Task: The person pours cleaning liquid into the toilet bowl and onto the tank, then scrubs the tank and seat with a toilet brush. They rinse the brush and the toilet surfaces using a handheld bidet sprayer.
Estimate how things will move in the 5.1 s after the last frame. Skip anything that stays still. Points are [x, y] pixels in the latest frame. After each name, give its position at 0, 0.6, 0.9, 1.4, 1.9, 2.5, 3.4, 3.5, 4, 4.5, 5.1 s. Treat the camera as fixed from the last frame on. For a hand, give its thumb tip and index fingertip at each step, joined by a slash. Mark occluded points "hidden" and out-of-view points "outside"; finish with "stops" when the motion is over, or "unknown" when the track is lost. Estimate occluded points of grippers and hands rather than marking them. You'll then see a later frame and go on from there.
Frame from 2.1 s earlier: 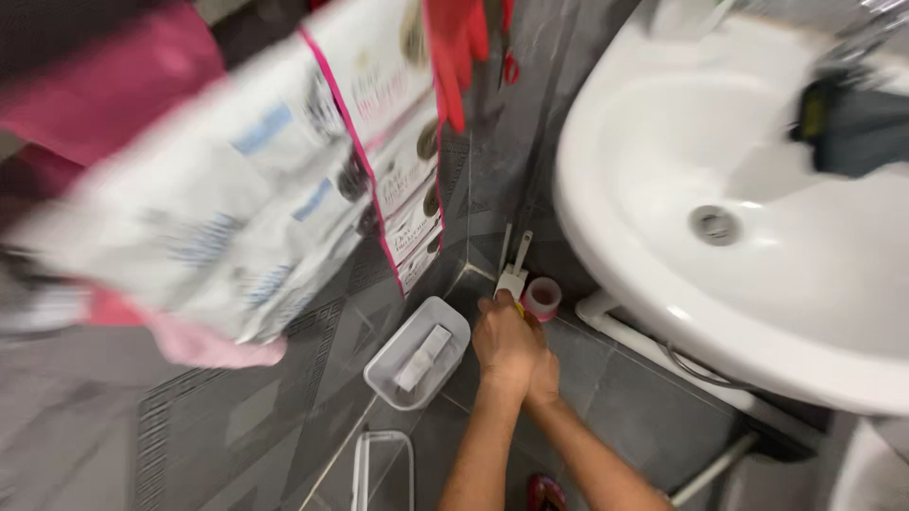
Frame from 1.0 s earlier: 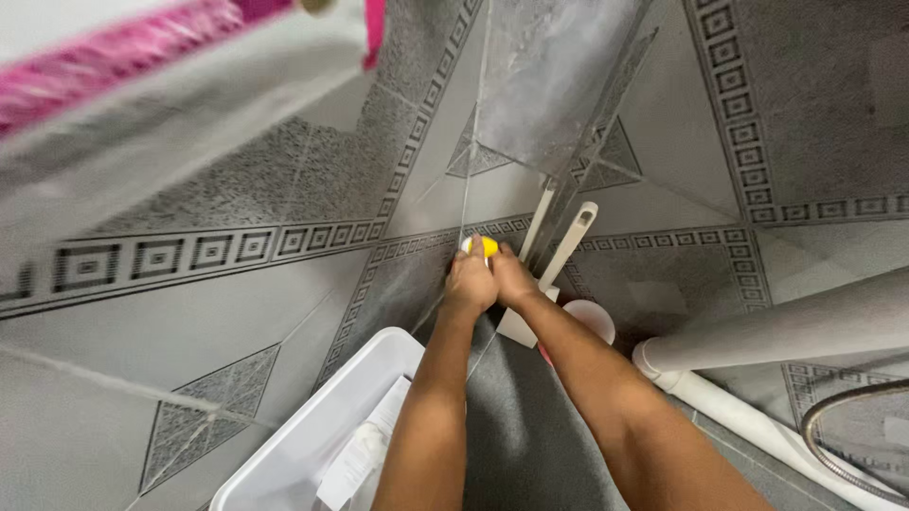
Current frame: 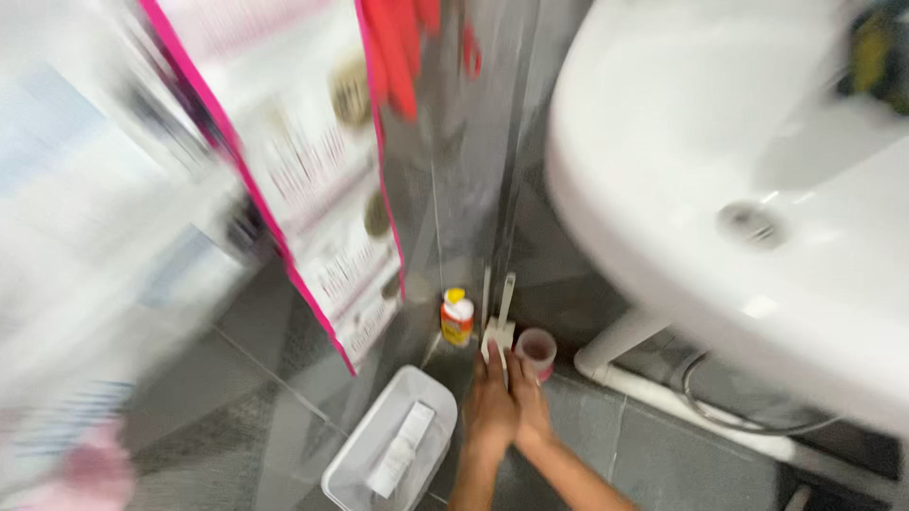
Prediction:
left hand: [507, 381]/[489, 340] [739, 465]/[729, 395] outside outside outside outside outside outside outside outside outside/[906, 252]
right hand: [492, 386]/[506, 348] [725, 474]/[736, 421] outside outside outside outside outside outside outside outside outside

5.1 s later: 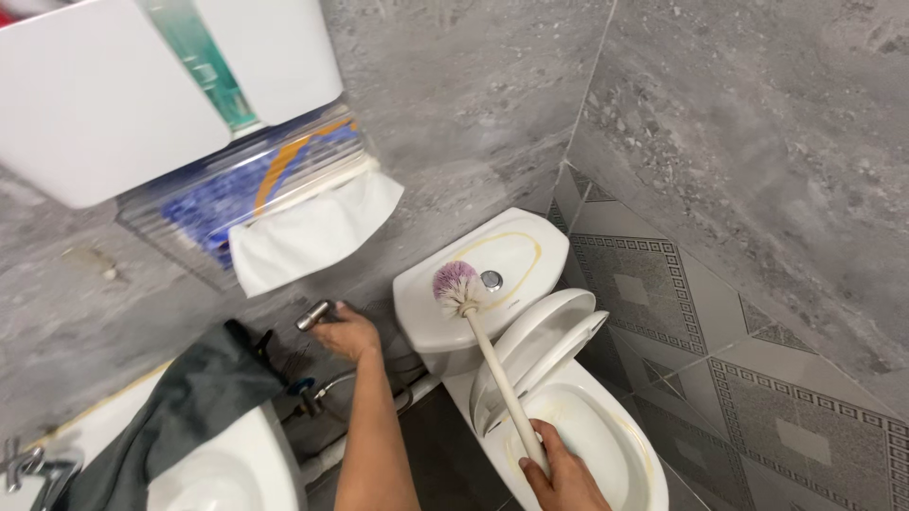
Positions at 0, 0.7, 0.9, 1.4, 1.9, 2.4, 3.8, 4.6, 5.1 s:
white toilet brush with pink bristles: [501, 380] [481, 380] [483, 377] [492, 386] [513, 363] [523, 377] [625, 476] outside outside
chrome handheld bidet sprayer: [324, 317] [315, 325] [333, 318] [462, 359] [465, 343] [470, 311] [569, 440] outside outside
left hand: [340, 305]/[313, 323] [330, 311]/[314, 318] [352, 307]/[339, 313] [477, 373]/[486, 365] [484, 364]/[486, 368] [476, 321]/[480, 340] [560, 452]/[561, 476] outside outside
right hand: [521, 459]/[526, 427] [498, 456]/[507, 425] [498, 455]/[508, 424] [482, 422]/[484, 405] [495, 392]/[496, 384] [506, 411]/[511, 408] outside/[626, 500] outside outside

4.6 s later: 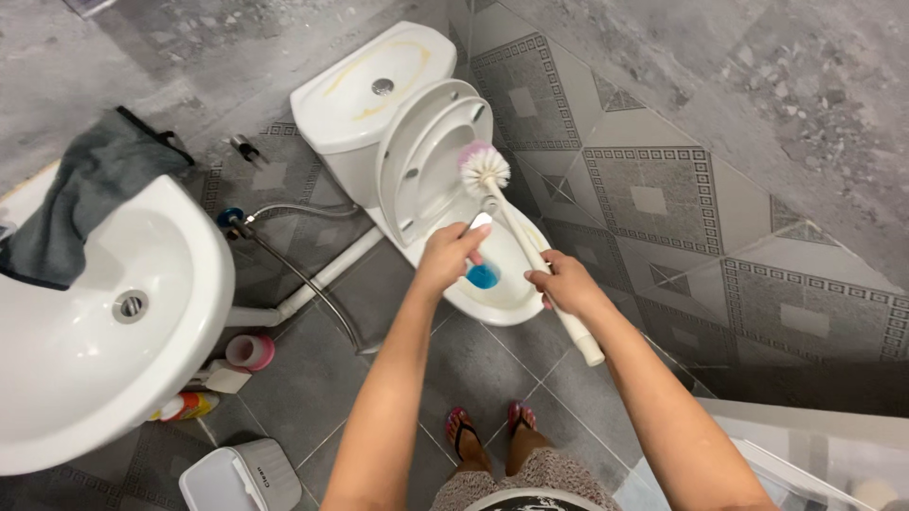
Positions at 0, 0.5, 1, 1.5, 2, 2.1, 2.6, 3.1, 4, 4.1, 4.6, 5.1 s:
white toilet brush with pink bristles: [530, 253] [592, 316] [529, 316] [522, 234] [484, 155] [471, 146] [419, 137] [398, 161] [407, 158] [412, 153] [459, 143] [477, 149]
chrome handheld bidet sprayer: [474, 230] [558, 290] [477, 292] [414, 191] [380, 76] [358, 70] [296, 59] [209, 105] [223, 126] [208, 105] stops
white toilet lid and seat: [432, 156] [432, 156] [432, 156] [432, 156] [432, 156] [432, 156] [432, 156] [432, 156] [432, 156] [432, 156] [449, 155] [462, 207]
left hand: [485, 229]/[479, 248] [566, 292]/[549, 308] [472, 301]/[467, 316] [410, 198]/[417, 219] [386, 85]/[391, 117] [369, 83]/[375, 115] [326, 87]/[333, 96] [248, 120]/[238, 113] [255, 144]/[232, 143] [265, 141]/[217, 138] [434, 169]/[414, 144] [482, 231]/[462, 205]
right hand: [527, 277]/[530, 271] [588, 334]/[596, 327] [535, 334]/[533, 326] [526, 256]/[523, 243] [481, 176]/[484, 161] [469, 169]/[471, 156] [416, 158]/[427, 137] [395, 184]/[408, 164] [404, 188]/[417, 170] [409, 181]/[422, 160] [460, 167]/[468, 147] [483, 174]/[487, 157]

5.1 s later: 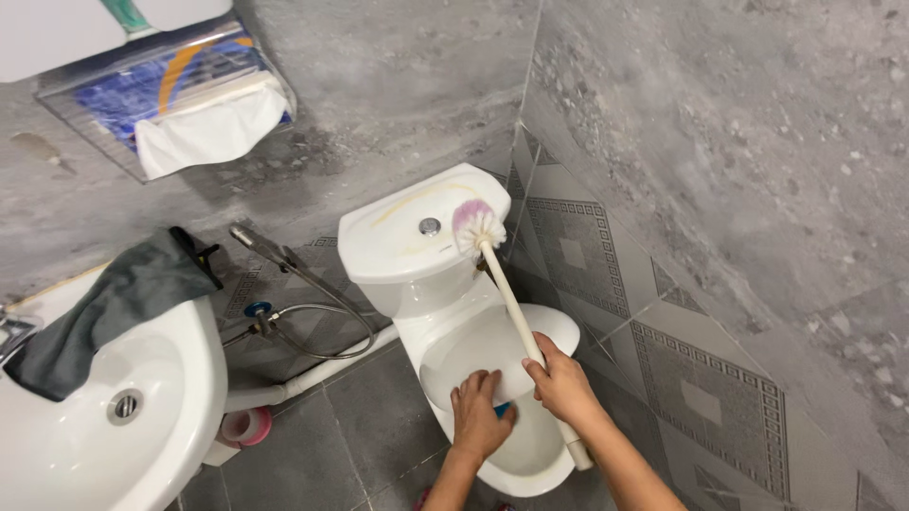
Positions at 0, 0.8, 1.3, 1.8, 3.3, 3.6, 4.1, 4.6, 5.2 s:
white toilet brush with pink bristles: [523, 329] [470, 249] [426, 265] [484, 266] [441, 276] [489, 252] [478, 250] [489, 266] [504, 298]
white toilet lid and seat: [497, 355] [507, 362] [507, 373] stops
left hand: [513, 412]/[496, 374] [459, 384]/[450, 356] [444, 339]/[437, 327] [484, 295]/[490, 291] [449, 332]/[448, 315] [499, 306]/[484, 284] [481, 302]/[472, 283] [502, 321]/[483, 296] [529, 359]/[501, 331]
right hand: [525, 363]/[533, 336] [481, 278]/[483, 255] [441, 286]/[437, 267] [491, 287]/[488, 264] [444, 305]/[449, 281] [489, 281]/[497, 255] [473, 279]/[487, 251] [488, 299]/[497, 272] [502, 329]/[509, 298]

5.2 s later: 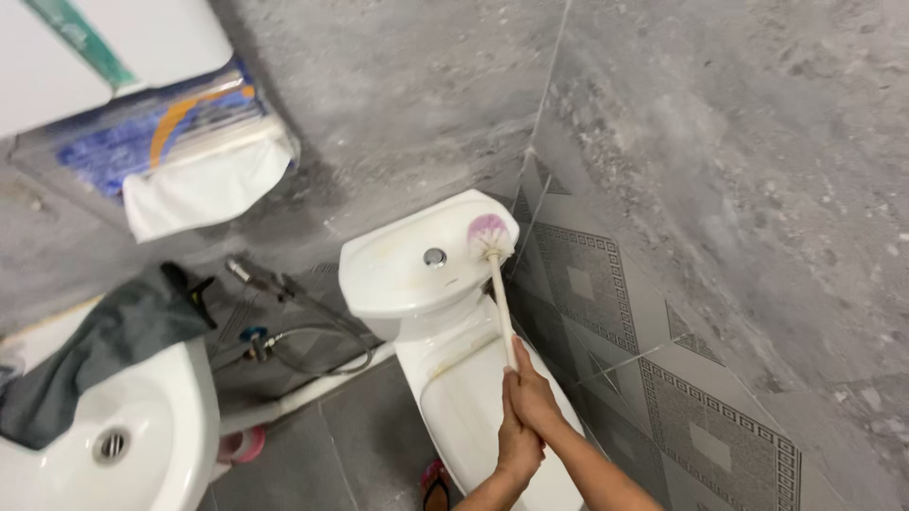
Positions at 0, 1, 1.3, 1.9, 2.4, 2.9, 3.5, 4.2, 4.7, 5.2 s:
white toilet brush with pink bristles: [508, 338] [452, 338] [444, 325] [430, 306] [424, 294] [453, 263] [442, 250] [480, 259] [437, 238] [440, 248]
left hand: [534, 407]/[504, 372] [479, 359]/[471, 347] [469, 349]/[462, 336] [461, 320]/[451, 321] [449, 296]/[453, 306] [470, 261]/[479, 267] [480, 249]/[476, 243] [480, 268]/[481, 259] [431, 248]/[441, 236] [442, 266]/[447, 253]
right hand: [506, 372]/[513, 337] [476, 380]/[477, 344] [470, 361]/[465, 333] [451, 342]/[450, 314] [448, 317]/[452, 304] [467, 265]/[482, 283] [479, 279]/[490, 272] [478, 286]/[477, 270] [458, 264]/[473, 230] [450, 272]/[448, 233]

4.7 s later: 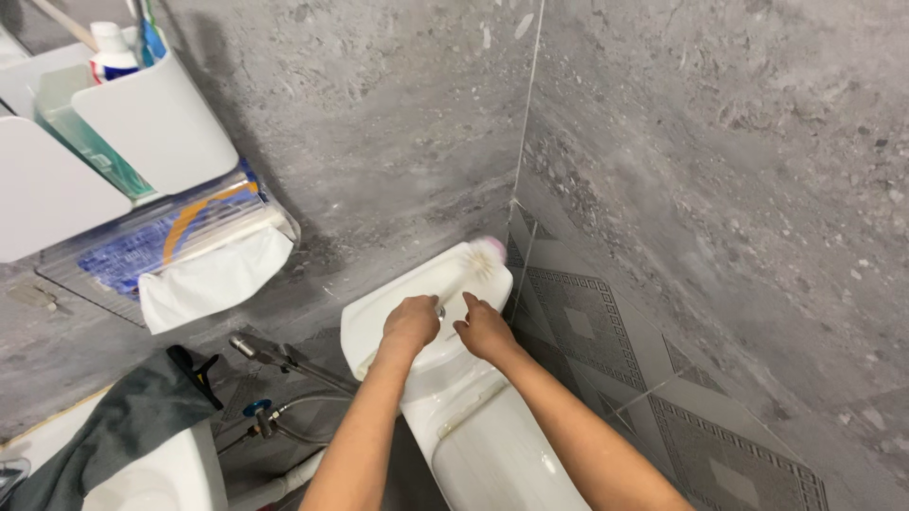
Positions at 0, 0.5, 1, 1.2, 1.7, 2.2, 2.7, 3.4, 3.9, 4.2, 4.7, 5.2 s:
white toilet brush with pink bristles: [433, 305] [436, 315] [437, 327] [435, 339] [431, 346] [424, 332] [418, 320] [382, 316] [421, 295] [392, 329] [466, 378] [466, 382]
left hand: [428, 315]/[437, 302] [440, 332]/[444, 319] [433, 343]/[438, 338] [438, 363]/[437, 348] [423, 357]/[434, 351] [420, 333]/[426, 328] [422, 321]/[424, 320] [386, 319]/[391, 316] [431, 302]/[433, 305] [405, 344]/[396, 339] [467, 396]/[463, 380] [458, 386]/[455, 378]
right hand: [456, 328]/[467, 294] [449, 338]/[443, 300] [445, 354]/[442, 315] [441, 365]/[437, 322] [440, 379]/[439, 329] [433, 378]/[431, 322] [430, 370]/[429, 312] [398, 361]/[397, 300] [421, 336]/[429, 284] [409, 344]/[399, 321] [466, 382]/[457, 382] [495, 404]/[501, 394]

